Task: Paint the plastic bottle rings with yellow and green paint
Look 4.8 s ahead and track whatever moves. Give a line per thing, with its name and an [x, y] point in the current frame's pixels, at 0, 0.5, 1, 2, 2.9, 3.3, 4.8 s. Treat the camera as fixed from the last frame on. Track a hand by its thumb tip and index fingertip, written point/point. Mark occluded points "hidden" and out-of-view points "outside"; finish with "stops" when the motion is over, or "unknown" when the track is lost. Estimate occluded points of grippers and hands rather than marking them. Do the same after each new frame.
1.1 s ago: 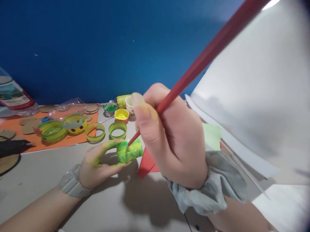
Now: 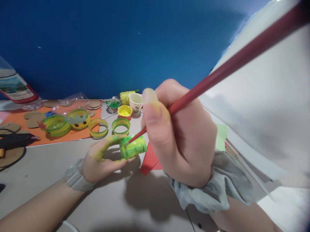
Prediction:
green and yellow painted plastic bottle bottom: [133, 147] [132, 146] [129, 146] [124, 152] [130, 146] stops
red paintbrush: hidden hidden [189, 94] [130, 88] hidden [170, 86] [167, 86]
left hand: [129, 156]/[127, 137] [128, 156]/[123, 138] [125, 155]/[119, 138] [127, 167]/[122, 146] [128, 154]/[124, 137] [128, 155]/[123, 138] [128, 154]/[125, 136]

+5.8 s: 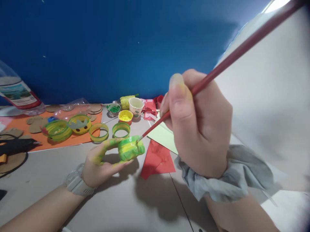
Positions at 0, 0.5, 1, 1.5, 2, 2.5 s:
red paintbrush: [199, 88] hidden [206, 82] [192, 93] [188, 99] hidden

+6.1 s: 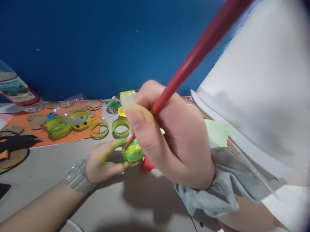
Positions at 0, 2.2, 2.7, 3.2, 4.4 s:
red paintbrush: [164, 99] [126, 107] [132, 115] [136, 109] hidden
right hand: [131, 113]/[135, 132] [104, 136]/[116, 148] [102, 135]/[111, 151] [112, 123]/[126, 139] unknown

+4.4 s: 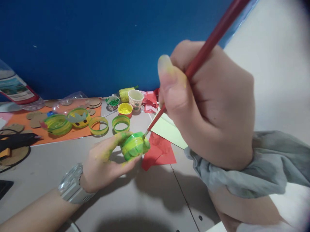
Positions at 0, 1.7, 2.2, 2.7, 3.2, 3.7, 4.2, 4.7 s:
green and yellow painted plastic bottle bottom: [135, 146] hidden hidden [129, 142] [109, 136] [89, 102] [108, 119] [130, 149]
red paintbrush: hidden hidden hidden [117, 78] [111, 129] [118, 40] hidden hidden

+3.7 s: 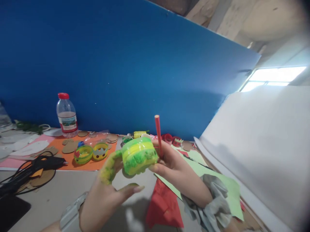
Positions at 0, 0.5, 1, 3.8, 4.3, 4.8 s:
green and yellow painted plastic bottle bottom: [139, 156] [142, 165] [149, 190] hidden hidden [156, 199]
red paintbrush: [159, 139] [197, 128] [215, 177] hidden [284, 178] [269, 165]
left hand: [140, 181]/[129, 152] [138, 173]/[133, 154] [146, 202]/[150, 189] unknown
right hand: [149, 165]/[146, 145] [182, 139]/[182, 147] [262, 149]/[230, 182] unknown

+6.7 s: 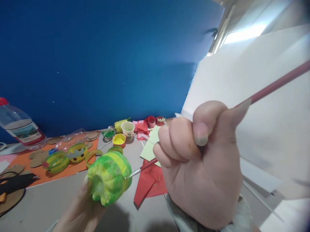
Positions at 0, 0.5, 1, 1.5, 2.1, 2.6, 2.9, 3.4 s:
green and yellow painted plastic bottle bottom: [109, 177] [107, 172] [100, 174] [89, 177] [108, 167] [102, 168] [99, 170] [108, 168]
red paintbrush: [199, 132] [192, 133] [182, 115] [87, 154] [101, 158] [96, 158] [94, 160] [191, 93]
left hand: [94, 169]/[101, 159] [87, 167]/[102, 154] unknown
right hand: [239, 82]/[206, 139] [222, 98]/[201, 147] [161, 114]/[154, 159] [81, 212]/[94, 159] [121, 183]/[114, 146] [124, 170]/[116, 151] [123, 173]/[112, 152] [211, 75]/[182, 123]

